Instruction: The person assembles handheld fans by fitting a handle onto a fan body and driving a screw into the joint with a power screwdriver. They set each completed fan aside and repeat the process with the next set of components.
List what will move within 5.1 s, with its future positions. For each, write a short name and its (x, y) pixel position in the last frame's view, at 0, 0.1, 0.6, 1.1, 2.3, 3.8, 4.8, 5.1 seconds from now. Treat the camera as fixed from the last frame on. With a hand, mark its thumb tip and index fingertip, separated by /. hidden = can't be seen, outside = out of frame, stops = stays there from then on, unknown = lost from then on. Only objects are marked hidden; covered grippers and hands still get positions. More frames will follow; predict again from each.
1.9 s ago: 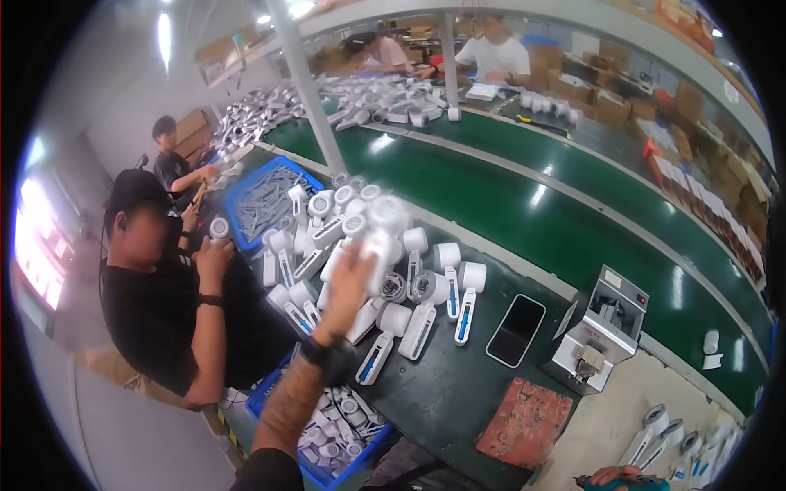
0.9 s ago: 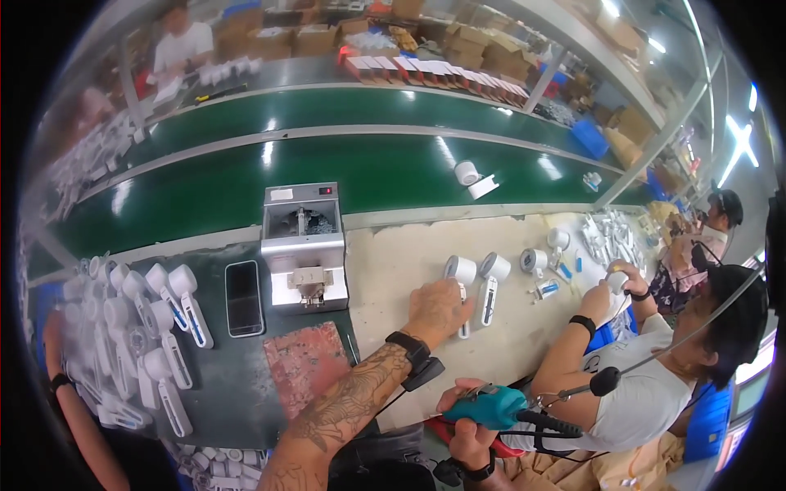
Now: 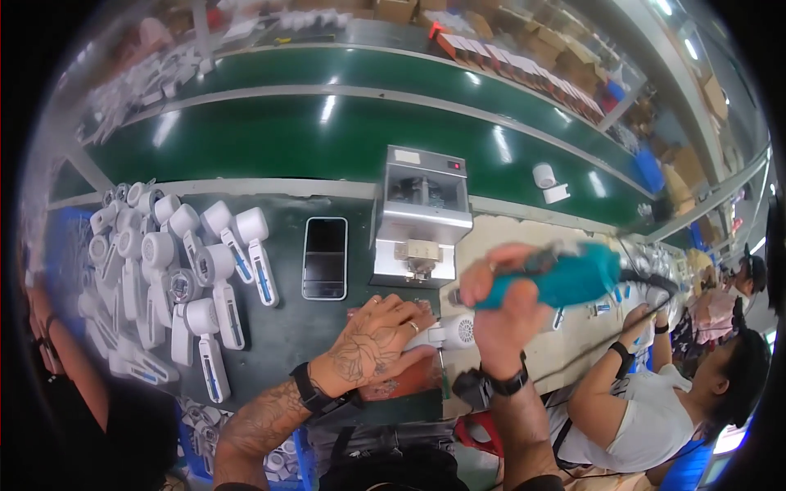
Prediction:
teal power screwdriver: (550, 280) (521, 241) (507, 259) (514, 289) (514, 261) (567, 382) (560, 418) (567, 406)
white handheld fan: (440, 334) (437, 331) (435, 330) (433, 332) (431, 330) (276, 273) hidden hidden
white handheld fan: (560, 314) (560, 314) (560, 314) (560, 314) (560, 314) (560, 314) (560, 283) (547, 294)
left hand: (430, 350)/(429, 322) (431, 348)/(431, 316) (427, 347)/(430, 312) (427, 349)/(427, 312) (422, 344)/(424, 312) (252, 305)/(237, 273) (565, 298)/(551, 279) (540, 306)/(535, 286)
right hand: (527, 288)/(495, 254) (489, 247)/(468, 224) (472, 263)/(453, 247) (486, 299)/(466, 278) (484, 262)/(460, 258) (581, 401)/(543, 364) (541, 439)/(521, 403) (548, 422)/(532, 389)

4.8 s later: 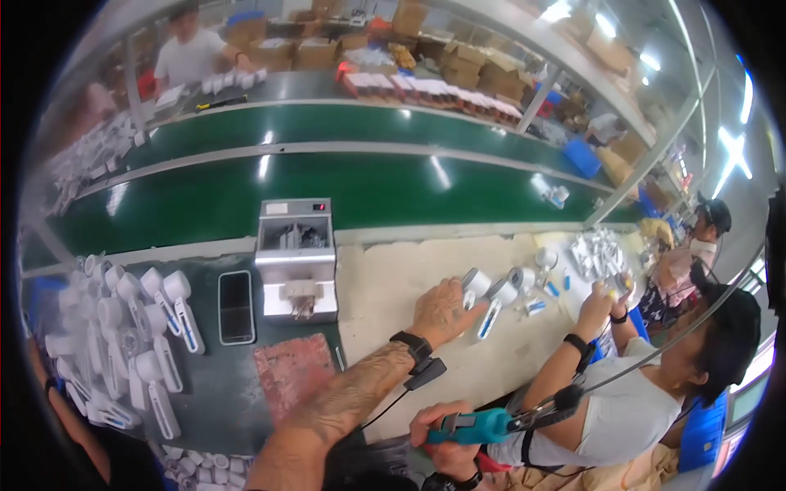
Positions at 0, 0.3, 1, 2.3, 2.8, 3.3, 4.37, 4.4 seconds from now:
teal power screwdriver: (470, 427) (478, 414) (396, 353) (392, 346) (391, 350) (356, 281) (362, 309) (362, 310)
white handheld fan: (472, 293) (452, 307) (336, 376) (334, 373) (331, 372) (331, 369) (325, 359) (326, 360)
left hand: (479, 307)/(461, 291) (448, 320)/(438, 301) (338, 386)/(338, 364) (338, 386)/(328, 371) (339, 382)/(331, 364) (332, 383)/(326, 359) (328, 374)/(322, 346) (329, 375)/(322, 347)
right hand: (445, 450)/(427, 417) (453, 433)/(439, 402) (384, 373)/(363, 338) (371, 369)/(351, 329) (369, 373)/(350, 332) (324, 296)/(323, 271) (333, 324)/(331, 303) (333, 325)/(332, 304)

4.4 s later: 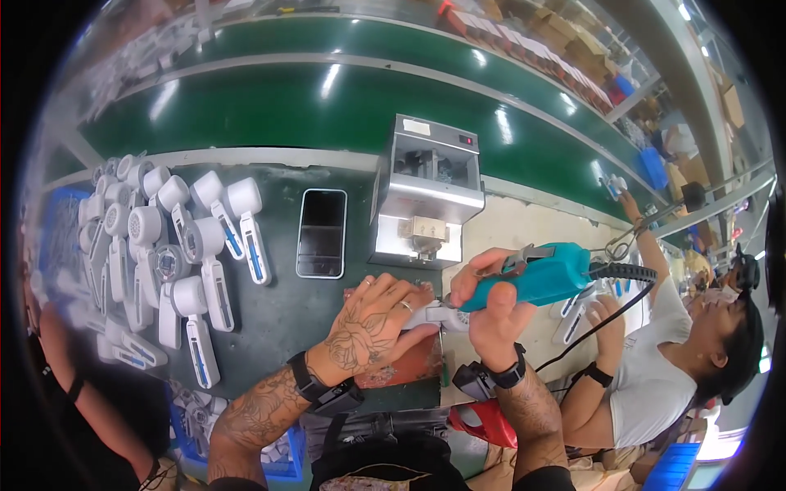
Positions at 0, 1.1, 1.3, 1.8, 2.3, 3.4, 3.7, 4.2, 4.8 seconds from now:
teal power screwdriver: (528, 279) (502, 211) (534, 254) (527, 308) (530, 306) (536, 400) (560, 416) (562, 376) (560, 328)
white handheld fan: (570, 304) (570, 304) (570, 304) (570, 304) (570, 304) (570, 304) (570, 304) (631, 321) (484, 333)
left hand: (430, 332)/(428, 299) (425, 329)/(430, 297) (421, 324)/(426, 296) (422, 328)/(426, 304) (423, 326)/(427, 297) (261, 262)/(277, 261) (568, 305)/(557, 287) (537, 307)/(532, 289) (438, 336)/(438, 314)
right hand: (505, 294)/(476, 259) (467, 215)/(451, 206) (505, 257)/(474, 244) (502, 326)/(476, 292) (497, 321)/(481, 299) (513, 422)/(495, 379) (521, 429)/(524, 395) (543, 381)/(535, 353) (553, 344)/(516, 300)

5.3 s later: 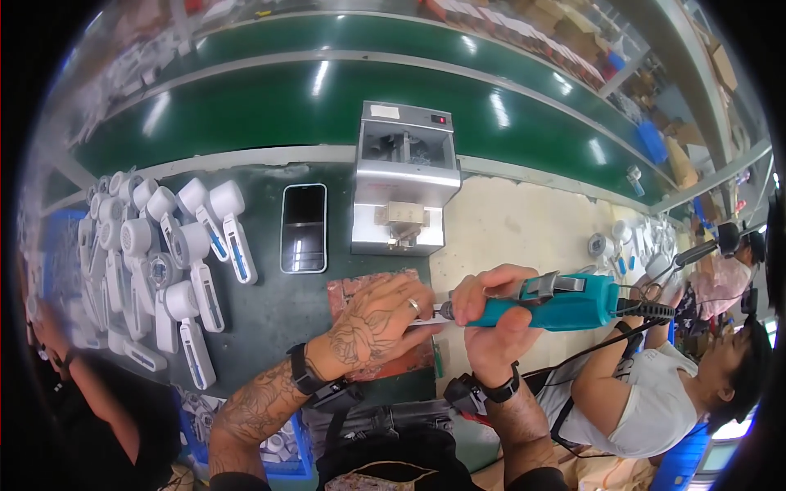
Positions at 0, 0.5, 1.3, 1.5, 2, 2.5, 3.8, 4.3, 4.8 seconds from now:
teal power screwdriver: (543, 304) (542, 301) (548, 307) (560, 280) (475, 184) (478, 186) (502, 254) (484, 187) (535, 270)
white handheld fan: (431, 315) (429, 316) (430, 314) (431, 318) (417, 305) (414, 304) (423, 304) stops
left hand: (431, 329)/(421, 314) (432, 324)/(422, 310) (431, 330)/(430, 306) (419, 327)/(419, 303) (413, 322)/(416, 286) (409, 324)/(410, 289) (416, 319)/(411, 286) (414, 323)/(414, 288) (414, 315)/(414, 288)
right hand: (527, 324)/(490, 275) (522, 323)/(487, 272) (521, 329)/(485, 275) (535, 299)/(495, 245) (431, 187)/(419, 179) (428, 187)/(418, 179) (459, 266)/(448, 256) (440, 190)/(430, 180) (504, 284)/(475, 250)

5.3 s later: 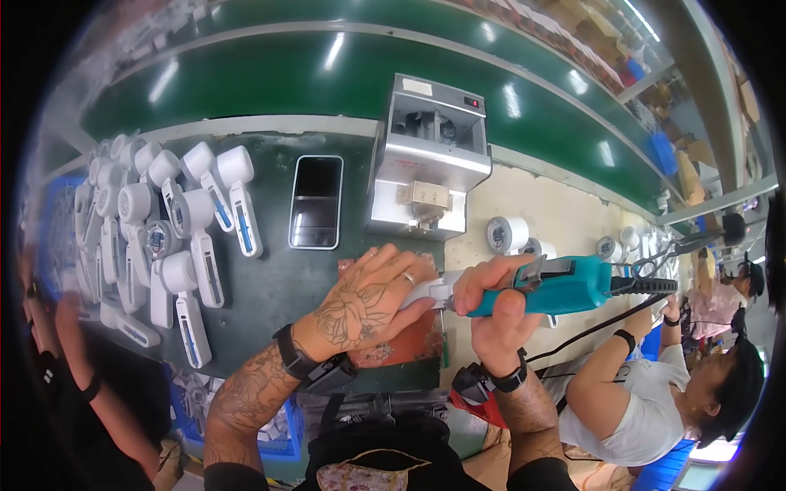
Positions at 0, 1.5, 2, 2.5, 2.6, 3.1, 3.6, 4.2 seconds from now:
teal power screwdriver: (540, 287) (559, 381) (565, 406) (549, 345) (550, 337) (597, 278) (510, 176) (547, 256)
white handheld fan: (508, 243) (508, 243) (518, 259) (484, 301) (466, 303) (448, 287) (435, 292) (437, 293)
left hand: (426, 303)/(428, 277) (90, 204)/(78, 185) (524, 297)/(522, 266) (452, 312)/(468, 279) (435, 312)/(449, 284) (431, 296)/(428, 272) (427, 310)/(430, 269) (429, 310)/(430, 268)
right hand: (511, 303)/(490, 271) (540, 401)/(513, 356) (543, 427)/(526, 381) (513, 356)/(510, 318) (520, 347)/(508, 308) (589, 300)/(534, 234) (471, 177)/(450, 174) (524, 270)/(488, 232)

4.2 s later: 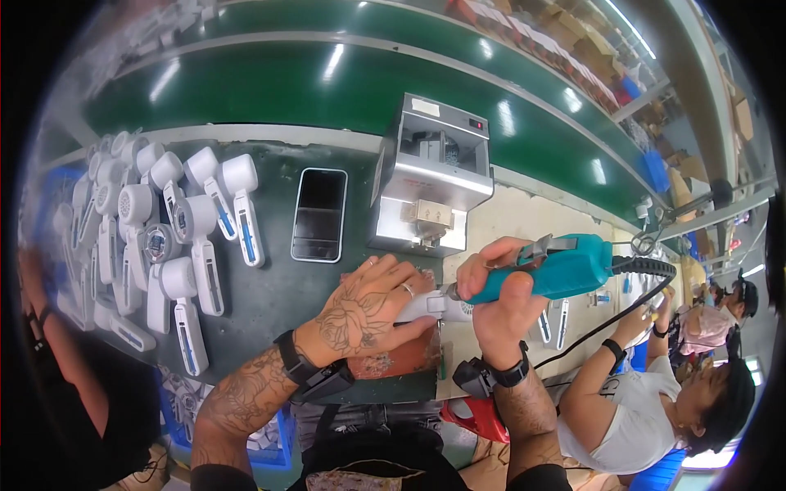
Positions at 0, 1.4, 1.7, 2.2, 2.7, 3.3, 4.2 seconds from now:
teal power screwdriver: (543, 271) (511, 214) (553, 298) (539, 303) (582, 341) (544, 380) (562, 402)
white handheld fan: (435, 306) (423, 307) (433, 302) (436, 303) (456, 338) (56, 228) hidden
white handheld fan: (544, 322) (544, 322) (544, 322) (544, 322) (544, 322) (544, 322) (528, 279)
left hand: (425, 322)/(427, 282) (421, 321)/(423, 285) (421, 315)/(422, 288) (423, 316)/(422, 291) (430, 339)/(440, 323) (79, 200)/(74, 184) (529, 316)/(530, 286)
right hand: (522, 284)/(487, 248) (487, 215)/(463, 209) (536, 317)/(497, 272) (513, 316)/(487, 290) (592, 338)/(554, 315) (547, 405)/(507, 356) (539, 424)/(522, 382)

